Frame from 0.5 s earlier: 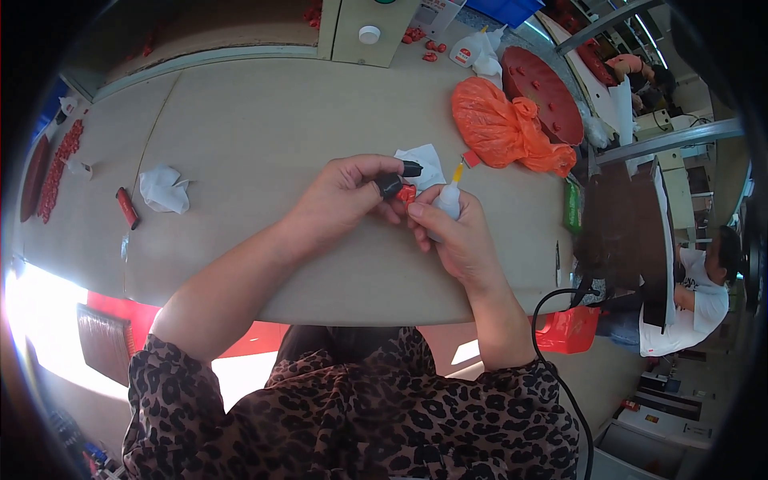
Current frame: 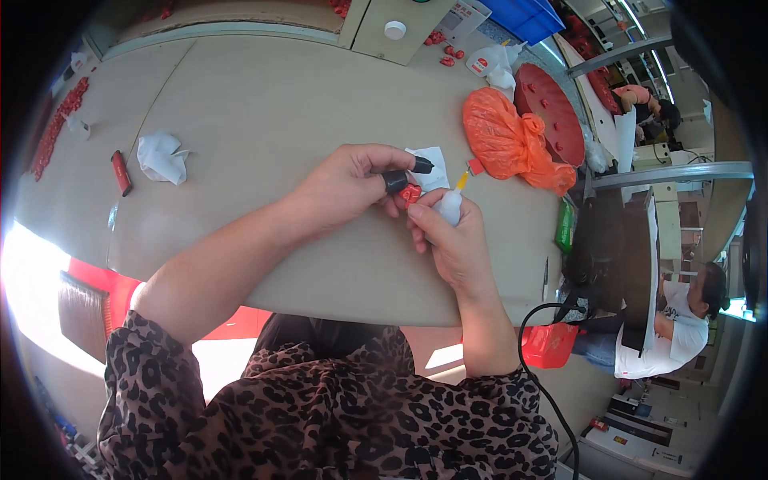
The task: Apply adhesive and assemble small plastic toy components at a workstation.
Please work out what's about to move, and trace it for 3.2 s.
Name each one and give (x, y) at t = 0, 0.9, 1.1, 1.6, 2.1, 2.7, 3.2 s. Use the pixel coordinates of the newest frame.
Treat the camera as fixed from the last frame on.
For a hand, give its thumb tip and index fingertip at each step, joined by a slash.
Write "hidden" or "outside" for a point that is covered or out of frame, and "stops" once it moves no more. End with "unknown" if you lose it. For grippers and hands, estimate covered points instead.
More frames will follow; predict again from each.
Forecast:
white glue bottle with yellow nozzle: (450, 206) (451, 207) (451, 204) (449, 197) (470, 192) (466, 193) (464, 191)
small red plastic toy part: (409, 194) (410, 194) (409, 191) (401, 170) (429, 175) (423, 179) (423, 186)
left hand: (403, 183)/(422, 171) (398, 185)/(420, 175) (393, 185)/(419, 172) (391, 166)/(403, 148) (425, 174)/(435, 152) (421, 177)/(429, 161) (416, 184)/(422, 172)
right hand: (418, 206)/(416, 213) (421, 205)/(417, 211) (420, 204)/(418, 209) (424, 192)/(420, 196) (450, 181)/(441, 182) (445, 186)/(435, 186) (443, 186)/(433, 188)

